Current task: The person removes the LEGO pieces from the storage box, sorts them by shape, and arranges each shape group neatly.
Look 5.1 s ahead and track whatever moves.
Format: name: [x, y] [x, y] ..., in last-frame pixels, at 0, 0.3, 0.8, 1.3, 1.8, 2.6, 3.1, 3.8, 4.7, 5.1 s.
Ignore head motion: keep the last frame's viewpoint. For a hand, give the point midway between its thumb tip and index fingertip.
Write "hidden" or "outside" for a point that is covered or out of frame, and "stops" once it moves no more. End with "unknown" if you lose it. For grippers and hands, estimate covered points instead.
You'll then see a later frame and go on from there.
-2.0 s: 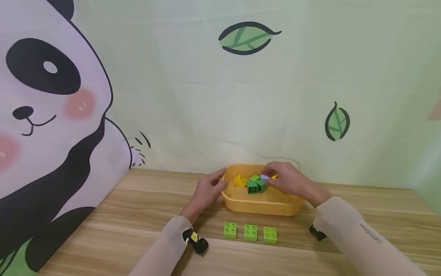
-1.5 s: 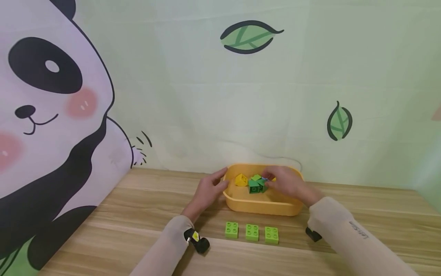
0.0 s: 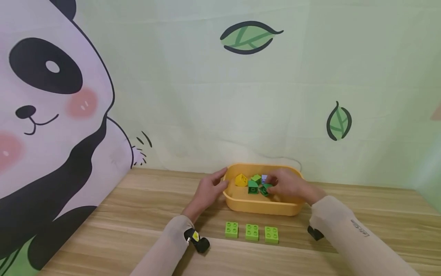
dark green curved brick: [265, 189] [268, 189] [268, 185] [271, 188] [276, 199] [286, 220] [287, 227] [277, 228] [231, 243] [229, 247]
right hand: [260, 185] [262, 185] [262, 182] [267, 185] [272, 195] [278, 217] [280, 225] [271, 224] [228, 237] [226, 243]

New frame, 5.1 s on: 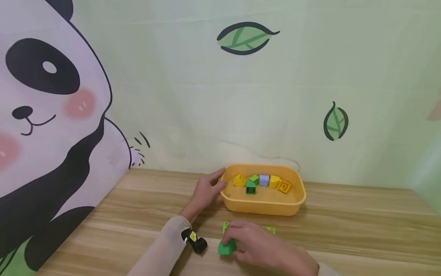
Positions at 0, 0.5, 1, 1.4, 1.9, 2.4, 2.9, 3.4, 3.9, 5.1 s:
dark green curved brick: [227, 247] [230, 255] [232, 258] [231, 256] [229, 251] [228, 248] stops
right hand: [224, 243] [227, 253] [223, 246] [224, 243] [221, 243] [221, 239] [220, 237] [220, 237] [232, 199] [246, 177]

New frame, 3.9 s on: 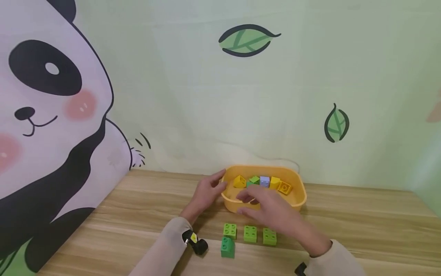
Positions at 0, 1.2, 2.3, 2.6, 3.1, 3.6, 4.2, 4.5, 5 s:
dark green curved brick: [250, 184] [250, 184] [251, 189] [253, 192] [253, 192] [253, 194] [255, 189] [255, 189] [256, 194]
right hand: [233, 200] [247, 179] [246, 182] [246, 184] [246, 185] [246, 189] [249, 185] [249, 185] [250, 190]

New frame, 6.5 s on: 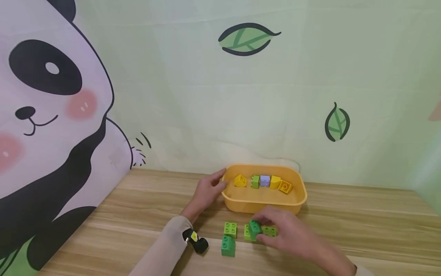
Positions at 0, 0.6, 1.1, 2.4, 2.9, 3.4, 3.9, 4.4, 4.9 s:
dark green curved brick: [256, 230] [252, 242] [250, 247] [249, 250] stops
right hand: [247, 223] [245, 233] [243, 240] [243, 242] [244, 241] [247, 229] [248, 202] [243, 185] [239, 180]

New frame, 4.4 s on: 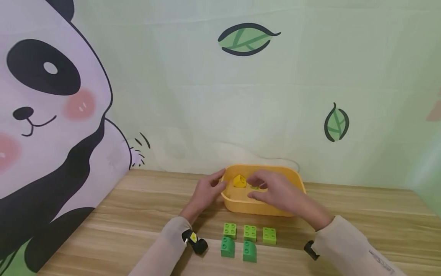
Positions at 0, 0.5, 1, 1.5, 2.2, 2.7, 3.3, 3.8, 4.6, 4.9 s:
right hand: [243, 186] [239, 180] [238, 177] [238, 176] [235, 179] [235, 180] [234, 180] [234, 183] [237, 180] [238, 181]

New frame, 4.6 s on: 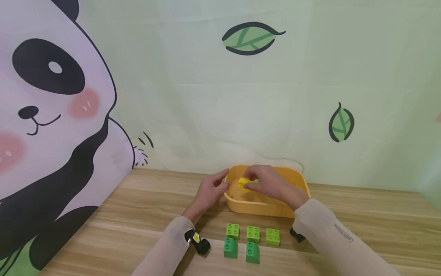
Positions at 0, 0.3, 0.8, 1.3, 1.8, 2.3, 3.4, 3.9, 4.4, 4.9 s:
yellow curved brick: [244, 183] [245, 184] [250, 190] [255, 204] [261, 221] [266, 237] [272, 259] [276, 261] [275, 260] [274, 256]
right hand: [240, 180] [241, 180] [245, 186] [249, 198] [255, 212] [258, 227] [264, 246] stops

